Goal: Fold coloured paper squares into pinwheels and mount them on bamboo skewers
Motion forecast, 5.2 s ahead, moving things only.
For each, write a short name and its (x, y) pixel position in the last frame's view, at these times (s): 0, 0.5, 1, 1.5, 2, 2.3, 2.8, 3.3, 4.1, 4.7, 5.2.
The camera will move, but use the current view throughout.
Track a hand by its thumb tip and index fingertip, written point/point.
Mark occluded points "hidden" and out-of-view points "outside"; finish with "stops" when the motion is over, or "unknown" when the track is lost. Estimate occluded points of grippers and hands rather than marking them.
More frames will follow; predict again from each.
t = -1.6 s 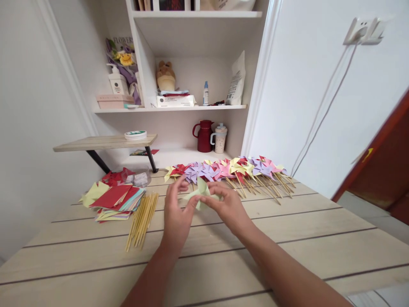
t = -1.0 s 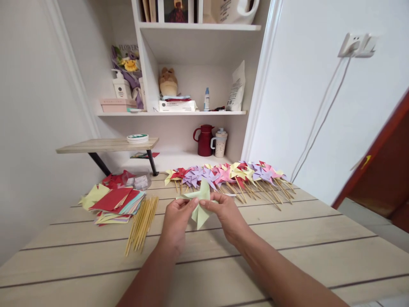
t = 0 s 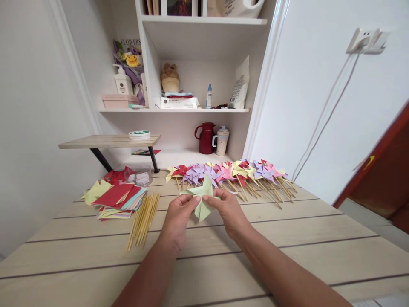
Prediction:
light green paper pinwheel: (204, 196) (195, 196) (187, 192) (189, 194) (191, 192) (192, 192) (196, 191) (198, 191) (198, 193) (201, 195) (201, 196)
left hand: (203, 197)/(201, 199) (195, 193)/(192, 195) (186, 190)/(184, 192) (187, 191)/(187, 192) (190, 192)/(189, 193) (191, 192)/(190, 194) (195, 194)/(193, 197) (197, 195)/(192, 200) (196, 194)/(194, 196) (201, 195)/(197, 198) (202, 197)/(199, 199)
right hand: (203, 197)/(209, 200) (204, 195)/(204, 184) (198, 207)/(192, 199) (198, 207)/(192, 203) (198, 205)/(195, 202) (198, 202)/(198, 205) (200, 200)/(202, 205) (200, 201)/(202, 206) (206, 193)/(210, 179) (202, 200)/(206, 204) (200, 200)/(198, 200)

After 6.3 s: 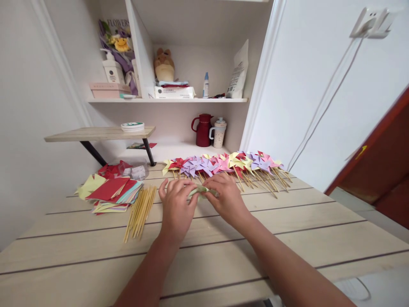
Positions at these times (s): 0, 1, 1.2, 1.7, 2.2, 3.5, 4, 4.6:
light green paper pinwheel: (199, 190) (183, 185) (180, 186) (181, 186) (179, 185) (198, 188) stops
left hand: (196, 192)/(200, 190) (184, 188)/(181, 187) (182, 189)/(177, 189) (181, 189)/(177, 189) (181, 188)/(177, 189) (200, 194)/(197, 192) stops
right hand: (203, 191)/(201, 192) (225, 171)/(225, 163) (228, 170)/(225, 166) (205, 187)/(204, 192) (207, 185)/(204, 182) (201, 190)/(200, 194) (201, 188)/(204, 197) (202, 191)/(202, 194)

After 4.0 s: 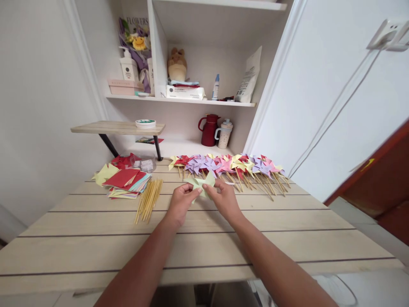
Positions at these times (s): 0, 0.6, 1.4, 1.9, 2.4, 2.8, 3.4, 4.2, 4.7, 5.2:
light green paper pinwheel: (203, 183) (204, 184) (205, 182) (205, 184) (184, 178) (185, 179) (188, 181) stops
left hand: (203, 189)/(202, 189) (203, 189)/(200, 189) (204, 189)/(200, 188) (202, 188)/(198, 191) (184, 180)/(178, 181) (186, 181)/(180, 182) (189, 182)/(183, 183) stops
right hand: (204, 185)/(206, 192) (204, 187)/(204, 189) (205, 186)/(205, 188) (203, 187)/(204, 191) (254, 166)/(250, 169) (231, 187)/(229, 188) (230, 190)/(227, 189) (226, 184)/(229, 190) (227, 189)/(231, 194) (225, 190)/(225, 191)

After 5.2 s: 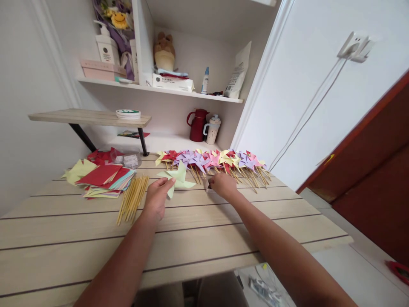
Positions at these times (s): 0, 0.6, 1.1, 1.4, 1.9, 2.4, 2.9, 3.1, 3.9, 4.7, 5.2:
right hand: (213, 185)/(212, 186) (213, 183)/(214, 187) (212, 183)/(216, 188) (213, 185)/(214, 184) (213, 186)/(213, 187) (215, 180)/(222, 186) (214, 186)/(215, 189) (217, 181)/(214, 173) (216, 186)/(211, 184) (211, 183)/(209, 184) (217, 173)/(216, 168)

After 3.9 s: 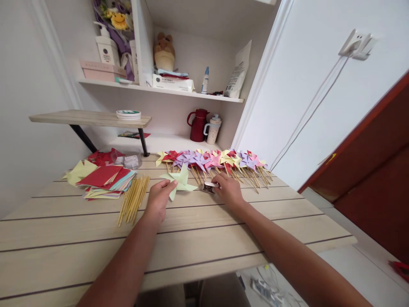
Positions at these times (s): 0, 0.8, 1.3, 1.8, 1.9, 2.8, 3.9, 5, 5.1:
light green paper pinwheel: (180, 182) (179, 182) (180, 182) (181, 180) (183, 180) (187, 180) (189, 182) (176, 179) (177, 180)
left hand: (180, 182)/(176, 183) (180, 182)/(177, 184) (180, 182)/(177, 185) (180, 182)/(178, 184) (181, 182)/(179, 183) (187, 183)/(183, 187) (190, 185)/(186, 183) (177, 180)/(172, 181) (177, 181)/(173, 181)
right hand: (217, 186)/(212, 185) (212, 183)/(210, 185) (218, 173)/(217, 168) (196, 177)/(195, 168) (192, 180)/(191, 171) (187, 183)/(185, 183) (190, 183)/(191, 186) (213, 195)/(211, 197) (212, 197)/(208, 198)

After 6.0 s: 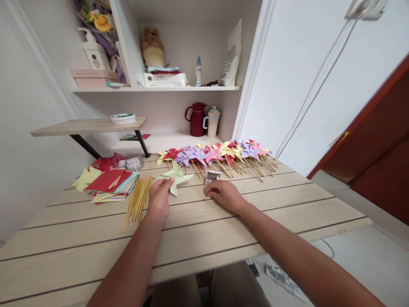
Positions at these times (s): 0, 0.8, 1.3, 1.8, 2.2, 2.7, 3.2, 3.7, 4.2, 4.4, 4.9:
light green paper pinwheel: (176, 177) (178, 178) (177, 178) (182, 174) (184, 174) stops
small metal thumbtack: (206, 194) (206, 194) (193, 181) (186, 179) hidden hidden hidden hidden hidden hidden hidden
left hand: (177, 178)/(172, 179) (178, 179)/(174, 181) (177, 179)/(174, 181) (180, 177)/(178, 178) (183, 178)/(181, 177) stops
right hand: (211, 194)/(206, 195) (211, 195)/(208, 197) (196, 181)/(195, 184) (187, 180)/(187, 181) (187, 180)/(187, 183) (188, 179)/(188, 182) (188, 179)/(189, 181) (188, 177)/(190, 180) (188, 177)/(196, 158) (187, 177)/(189, 165) (186, 177)/(189, 170)

